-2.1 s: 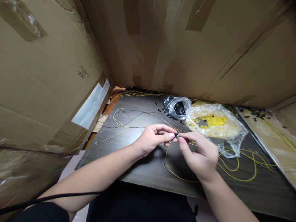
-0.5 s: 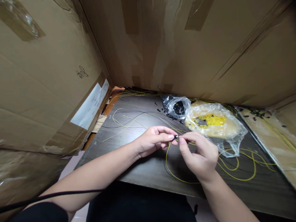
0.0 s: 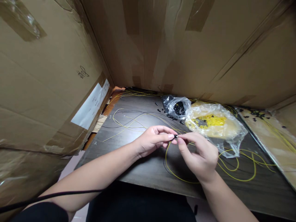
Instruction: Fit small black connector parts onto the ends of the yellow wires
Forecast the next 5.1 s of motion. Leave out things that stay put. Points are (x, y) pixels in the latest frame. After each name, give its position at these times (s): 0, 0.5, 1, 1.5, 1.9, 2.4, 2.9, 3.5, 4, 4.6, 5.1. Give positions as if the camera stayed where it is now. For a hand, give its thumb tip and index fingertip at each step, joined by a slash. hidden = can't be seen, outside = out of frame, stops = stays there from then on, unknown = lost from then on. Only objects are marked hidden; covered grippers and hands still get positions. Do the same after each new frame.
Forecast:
small black connector: (176, 136) (176, 136) (175, 136) (173, 132) (172, 130) (170, 127) (171, 128) (175, 137) (176, 140) (177, 142) (175, 135)
yellow and black wire pair: (174, 175) (174, 175) (174, 174) (176, 176) (176, 176) (177, 171) (177, 170) (178, 170) (179, 170) (182, 174) (181, 177)
left hand: (176, 137)/(177, 136) (176, 137)/(176, 136) (176, 137)/(176, 135) (175, 135)/(174, 131) (174, 133)/(173, 128) (172, 130)/(170, 126) (173, 132)/(171, 128) (175, 140)/(177, 135) (174, 144)/(181, 139) (175, 146)/(179, 140) (175, 139)/(174, 134)
right hand: (180, 141)/(179, 140) (179, 140)/(179, 139) (179, 140)/(178, 140) (178, 141)/(175, 134) (176, 142)/(172, 132) (170, 143)/(169, 144) (169, 143)/(168, 144) (179, 142)/(178, 140) (180, 143)/(179, 142) stops

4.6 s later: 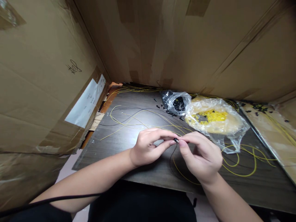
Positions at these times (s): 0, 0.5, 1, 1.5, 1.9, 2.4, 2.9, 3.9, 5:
small black connector: (176, 140) (174, 133) (173, 134) (175, 136) (176, 137) (176, 136) stops
yellow and black wire pair: (181, 174) (181, 176) (180, 181) (186, 186) (180, 180) (178, 179) (178, 179) (174, 178) (176, 173)
left hand: (174, 144)/(178, 138) (174, 137)/(173, 132) (173, 136)/(173, 132) (175, 139)/(174, 134) (176, 140)/(177, 135) (176, 138)/(177, 135) stops
right hand: (180, 142)/(179, 142) (180, 141)/(181, 140) (174, 147)/(178, 154) (175, 145)/(179, 152) (181, 145)/(180, 146) (180, 140)/(180, 136) (180, 139)/(178, 138) (179, 139)/(176, 137) (184, 137)/(183, 137)

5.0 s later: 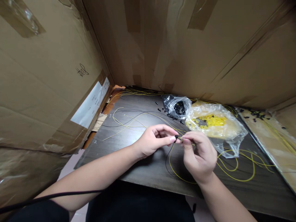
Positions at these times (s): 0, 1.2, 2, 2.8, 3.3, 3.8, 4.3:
small black connector: (177, 137) (178, 138) (177, 137) (174, 131) (173, 131) (174, 133) (176, 135)
left hand: (177, 140)/(177, 135) (179, 141)/(178, 137) (177, 139)/(177, 134) (174, 135)/(173, 130) (173, 134)/(173, 129) (174, 136)/(175, 131) (176, 138)/(177, 132)
right hand: (185, 139)/(184, 139) (183, 141)/(182, 140) (184, 141)/(182, 139) (172, 142)/(172, 147) (172, 140)/(172, 146) (175, 140)/(174, 140) (181, 139)/(180, 136)

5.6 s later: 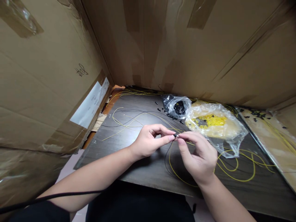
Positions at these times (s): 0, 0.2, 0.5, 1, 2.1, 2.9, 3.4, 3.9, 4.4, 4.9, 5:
small black connector: (175, 136) (175, 137) (174, 135) (169, 129) (170, 131) (172, 132) (172, 134) hidden hidden hidden hidden
small yellow connector cap: hidden hidden hidden hidden (179, 121) (176, 133) (175, 134) (172, 133) (169, 130) stops
left hand: (175, 139)/(174, 136) (175, 139)/(174, 136) (174, 138)/(173, 136) (171, 132)/(169, 128) (171, 132)/(172, 128) (172, 134)/(174, 129) (171, 136)/(175, 132) (169, 137)/(175, 134) (169, 133)/(171, 130) (166, 131)/(170, 129) (167, 131)/(169, 128)
right hand: (180, 141)/(179, 137) (180, 140)/(178, 138) (177, 137)/(175, 137) (203, 123)/(202, 123) (185, 124)/(181, 120) (177, 136)/(177, 134) (176, 137)/(175, 134) (173, 134)/(172, 135) (170, 130)/(168, 132) (169, 128)/(166, 130) (173, 122)/(170, 122)

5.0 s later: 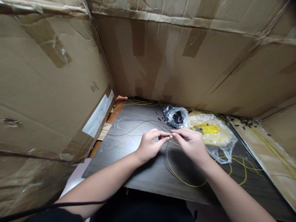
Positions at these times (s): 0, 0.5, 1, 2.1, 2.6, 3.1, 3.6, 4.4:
yellow and black wire pair: (177, 176) (178, 181) stops
small yellow connector cap: (171, 136) (173, 143) (172, 138) stops
left hand: (170, 139)/(171, 136) (174, 145)/(175, 141) (172, 140)/(171, 138) stops
right hand: (175, 132)/(172, 131) (174, 119)/(173, 118) (177, 117)/(176, 118) (175, 114)/(175, 114) (177, 115)/(177, 115) (177, 117)/(176, 116) (181, 117)/(179, 116) (180, 119)/(180, 120)

